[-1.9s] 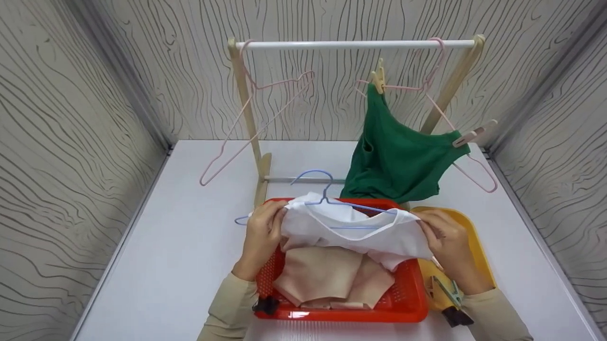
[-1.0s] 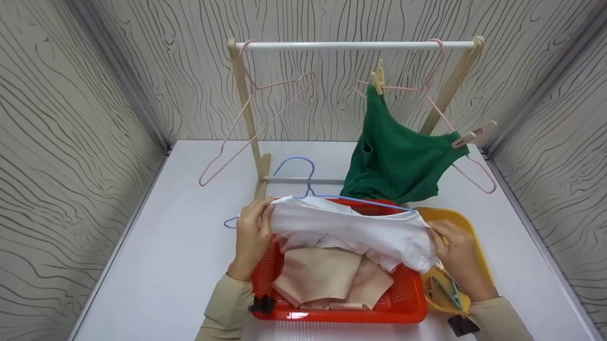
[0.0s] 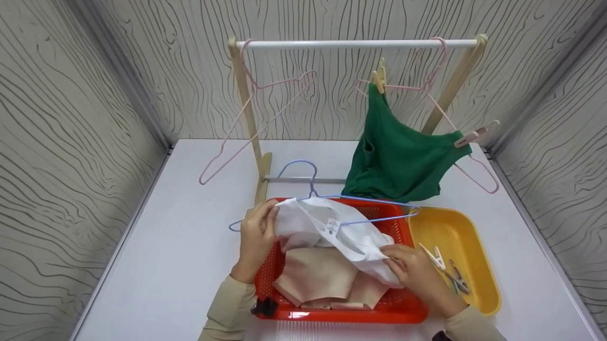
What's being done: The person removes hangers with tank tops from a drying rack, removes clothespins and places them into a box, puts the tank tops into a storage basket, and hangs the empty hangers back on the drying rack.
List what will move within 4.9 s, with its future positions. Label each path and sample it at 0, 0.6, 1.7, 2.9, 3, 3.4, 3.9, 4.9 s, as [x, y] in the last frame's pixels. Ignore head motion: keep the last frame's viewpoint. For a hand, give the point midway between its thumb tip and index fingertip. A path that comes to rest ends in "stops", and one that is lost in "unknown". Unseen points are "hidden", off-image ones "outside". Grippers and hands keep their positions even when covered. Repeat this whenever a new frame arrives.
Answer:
white tank top: [340, 235] [345, 245] [348, 248] stops
blue wire hanger: [319, 203] [328, 212] [342, 219] [349, 222] [351, 222] [369, 222] [390, 222] [425, 201]
left hand: [288, 214] [298, 220] [310, 225] [317, 225] [315, 225] [311, 222] [294, 214] [314, 221]
right hand: [386, 265] [363, 292] [397, 253] [423, 242] [426, 241] [442, 241] [466, 243] [503, 241]

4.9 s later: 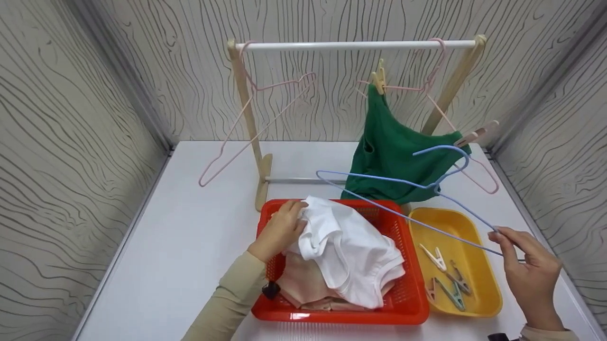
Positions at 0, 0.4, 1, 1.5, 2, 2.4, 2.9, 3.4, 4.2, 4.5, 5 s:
white tank top: [349, 249] [348, 252] [343, 259] stops
blue wire hanger: [425, 202] [421, 206] [403, 195] [383, 184] [368, 173] [363, 157] [359, 136] [358, 115] [346, 107] [330, 108] [305, 115]
left hand: [314, 222] [322, 244] [319, 264] [314, 269] [317, 260] [320, 250] stops
right hand: [504, 241] [498, 241] [478, 234] [452, 226] [438, 214] [431, 198] [424, 176] [422, 154] [399, 138] [379, 137] [345, 159]

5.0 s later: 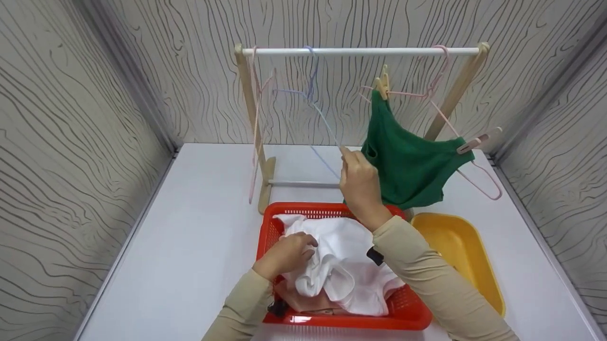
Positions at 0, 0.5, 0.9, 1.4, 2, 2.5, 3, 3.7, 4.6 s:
blue wire hanger: [309, 118] [300, 117] [292, 118] [296, 118] [292, 122] stops
left hand: [324, 258] [324, 259] [325, 259] [323, 256] [328, 250] stops
right hand: [348, 163] [334, 176] [329, 173] [333, 176] [354, 185] [382, 185] [407, 184] [459, 172] [480, 166]

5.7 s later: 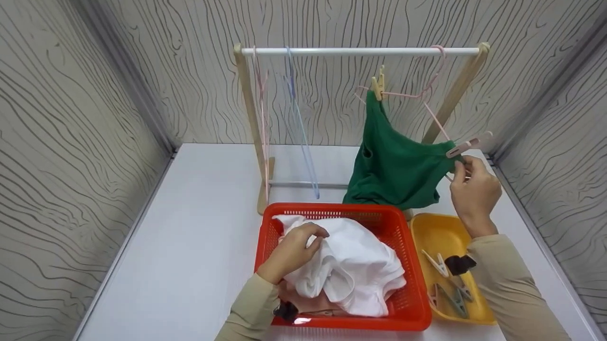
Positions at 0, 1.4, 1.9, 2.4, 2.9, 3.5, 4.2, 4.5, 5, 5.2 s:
green tank top: [396, 167] [371, 167] [370, 165] [367, 162] [364, 165] [366, 169] [365, 171] [367, 171] [371, 170] [373, 171]
pink wire hanger: [421, 109] [380, 109] [386, 105] [393, 100] [392, 106] [393, 109] [395, 110] [396, 110] [409, 113] [417, 114]
left hand: [332, 246] [334, 248] [334, 248] [341, 249] [355, 234] [381, 221] [388, 211] [388, 210] [371, 201] [367, 197]
right hand: [467, 167] [428, 164] [430, 165] [430, 166] [425, 176] [425, 183] [427, 186] [430, 188] [444, 195] [449, 197]

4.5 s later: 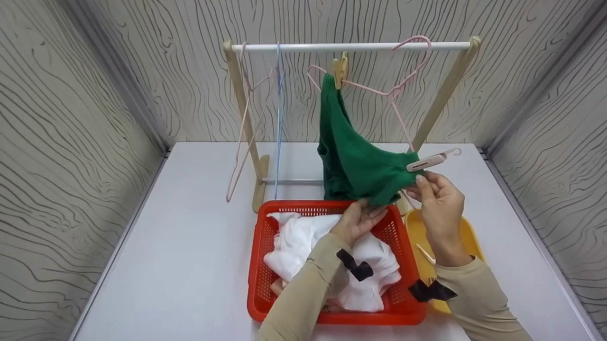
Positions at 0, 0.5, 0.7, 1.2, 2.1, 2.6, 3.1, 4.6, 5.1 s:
green tank top: [360, 167] [365, 166] [367, 167] [372, 169] [378, 173] [377, 174] [372, 182] [365, 201] [365, 202]
pink wire hanger: [389, 105] [401, 108] [409, 109] [422, 117] [416, 123] [412, 126] [407, 129] [392, 144] [391, 145]
left hand: [383, 206] [366, 197] [362, 193] [358, 193] [355, 193] [355, 176] [358, 188] [314, 206] [313, 209]
right hand: [424, 183] [437, 190] [442, 192] [453, 196] [455, 198] [454, 199] [451, 201] [445, 210] [444, 211]

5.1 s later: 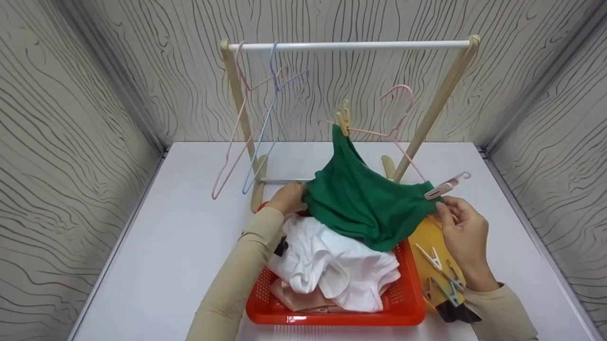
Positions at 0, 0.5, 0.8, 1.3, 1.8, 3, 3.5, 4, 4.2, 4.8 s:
green tank top: [364, 202] [365, 202] [366, 202] [366, 202] [365, 204] [360, 235] [354, 242] stops
pink wire hanger: [390, 145] [390, 145] [391, 145] [391, 145] [388, 146] [359, 168] [353, 178] [358, 180] [358, 180] [356, 185]
left hand: [312, 209] [314, 209] [315, 202] [326, 182] [340, 183] [358, 237] [343, 265] [344, 267] [345, 259] [322, 229]
right hand: [444, 211] [444, 211] [445, 211] [444, 211] [444, 211] [429, 218] [424, 223] stops

